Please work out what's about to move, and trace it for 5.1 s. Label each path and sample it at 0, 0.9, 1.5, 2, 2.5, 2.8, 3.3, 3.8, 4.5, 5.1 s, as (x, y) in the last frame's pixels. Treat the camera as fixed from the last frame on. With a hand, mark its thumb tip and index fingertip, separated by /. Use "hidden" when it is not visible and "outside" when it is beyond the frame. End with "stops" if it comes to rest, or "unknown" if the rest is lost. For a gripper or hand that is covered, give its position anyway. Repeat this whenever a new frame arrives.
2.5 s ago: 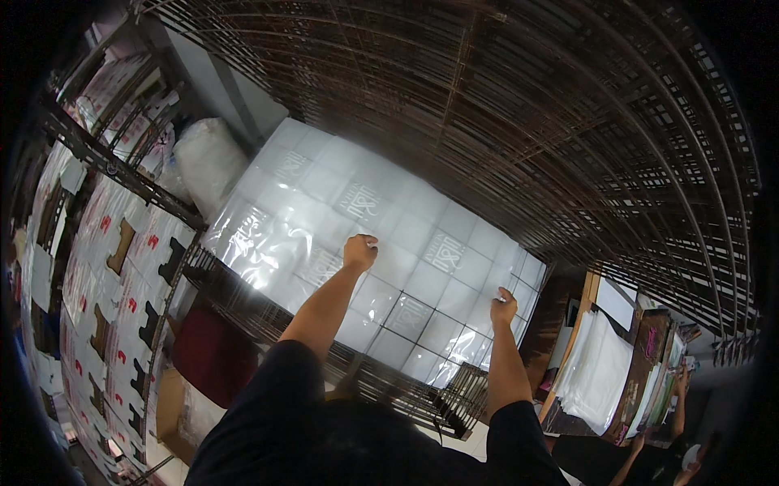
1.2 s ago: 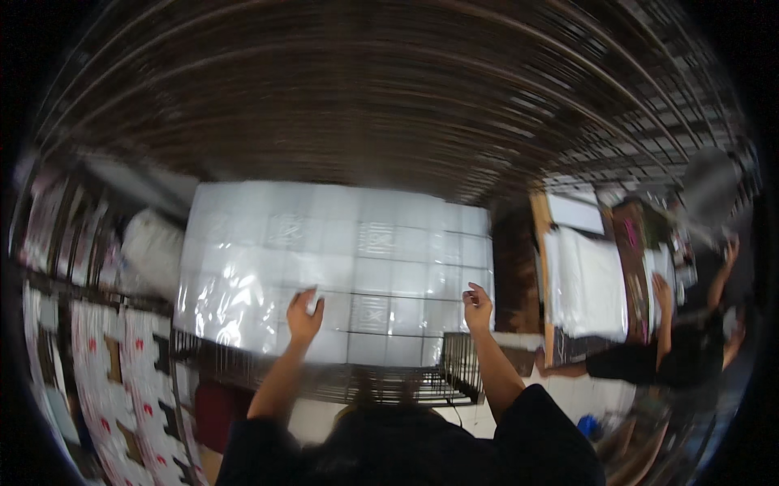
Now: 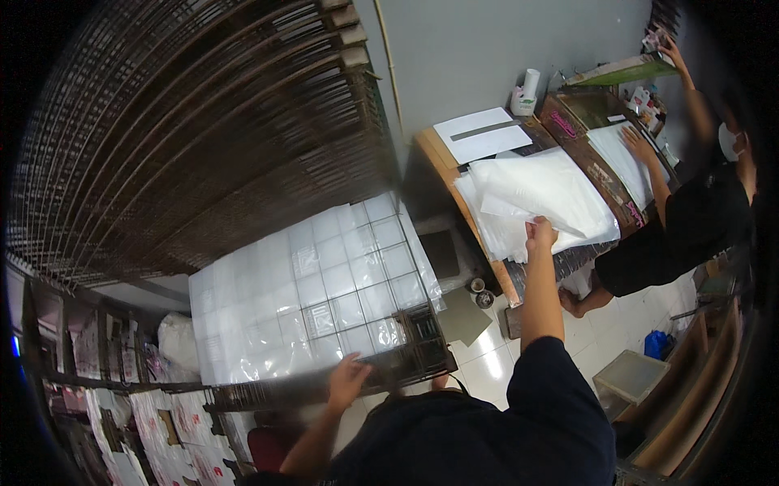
translucent plastic bag with white logo: (536, 194) (423, 318) (320, 315) (325, 316) (326, 315) (328, 316) (325, 316) stops
left hand: (368, 366)/(361, 354) (342, 303)/(342, 297) (293, 362)/(289, 358) (296, 364)/(293, 358) (295, 360)/(291, 355) (295, 361)/(292, 356) (298, 364)/(293, 360) (303, 378)/(296, 370) (334, 382)/(331, 378) (389, 377)/(380, 367)
right hand: (539, 219)/(548, 218) (511, 279)/(499, 254) (398, 284)/(396, 277) (404, 288)/(405, 281) (407, 287)/(410, 279) (405, 290)/(406, 282) (408, 292)/(412, 285) (464, 306)/(468, 300) (592, 266)/(580, 263) (559, 238)/(556, 237)

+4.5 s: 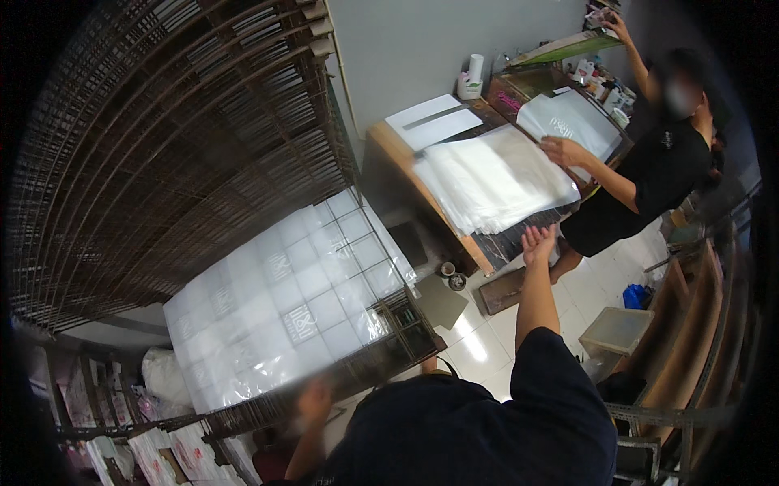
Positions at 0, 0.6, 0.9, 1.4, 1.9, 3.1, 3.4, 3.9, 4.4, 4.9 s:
translucent plastic bag with white logo: hidden (485, 177) (473, 208) (413, 257) (333, 230) (333, 248) stops
wire grid drying tray: hidden hidden hidden hidden hidden hidden hidden hidden (223, 187) (280, 300)
left hand: (327, 386)/(322, 383) (381, 368)/(370, 360) (398, 275)/(425, 283) (345, 255)/(346, 252) (284, 267)/(273, 248) (331, 314)/(321, 306) (321, 323)/(309, 317) (278, 312)/(264, 307) (121, 188)/(138, 171) (270, 391)/(281, 386)
right hand: (554, 227)/(542, 228) (518, 207)/(515, 207) (530, 225)/(526, 223) (469, 195)/(466, 176) (414, 185)/(405, 174) (417, 270)/(419, 265) (420, 270)/(421, 265) (420, 268)/(425, 263) (475, 290)/(480, 285) (502, 297)/(505, 287)

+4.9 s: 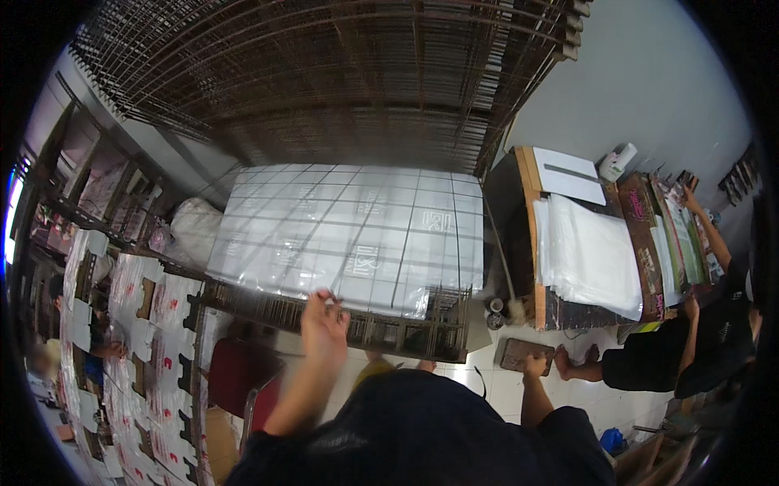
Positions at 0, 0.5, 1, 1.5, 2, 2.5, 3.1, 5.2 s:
translucent plastic bag with white logo: hidden hidden hidden hidden (630, 253) (573, 246) (434, 246) (259, 195)
left hand: (311, 295)/(323, 296) (350, 331)/(357, 343) (339, 362)/(330, 360) (335, 353)/(329, 347) (311, 357)/(303, 349) (337, 366)/(322, 357) (335, 361)/(325, 358) (280, 365)/(280, 367)
right hand: (530, 356)/(536, 350) (528, 337)/(532, 334) (528, 366)/(535, 364) (572, 320)/(577, 317) (596, 282)/(604, 283) (590, 285)/(587, 282) (424, 198)/(413, 178) (303, 202)/(305, 190)

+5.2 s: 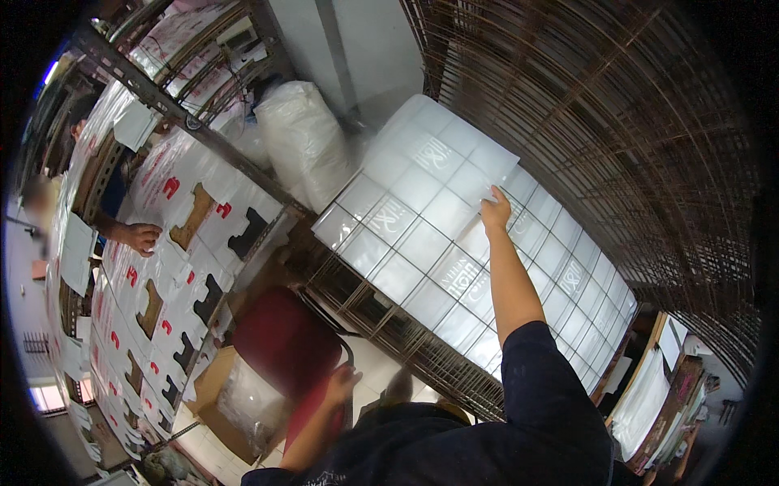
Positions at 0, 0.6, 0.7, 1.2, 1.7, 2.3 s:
translucent plastic bag with white logo: (435, 156) (434, 155) (435, 156) (452, 146) stops
left hand: (359, 375)/(353, 371) (357, 376)/(353, 371) (356, 376)/(352, 371) (380, 376)/(371, 366) (377, 385)/(383, 381) (424, 408)/(426, 401)
right hand: (484, 202)/(492, 187) (485, 201)/(493, 190) (484, 200)/(494, 190) (518, 262)/(518, 249) (620, 398)/(625, 393) (621, 443)/(626, 428)

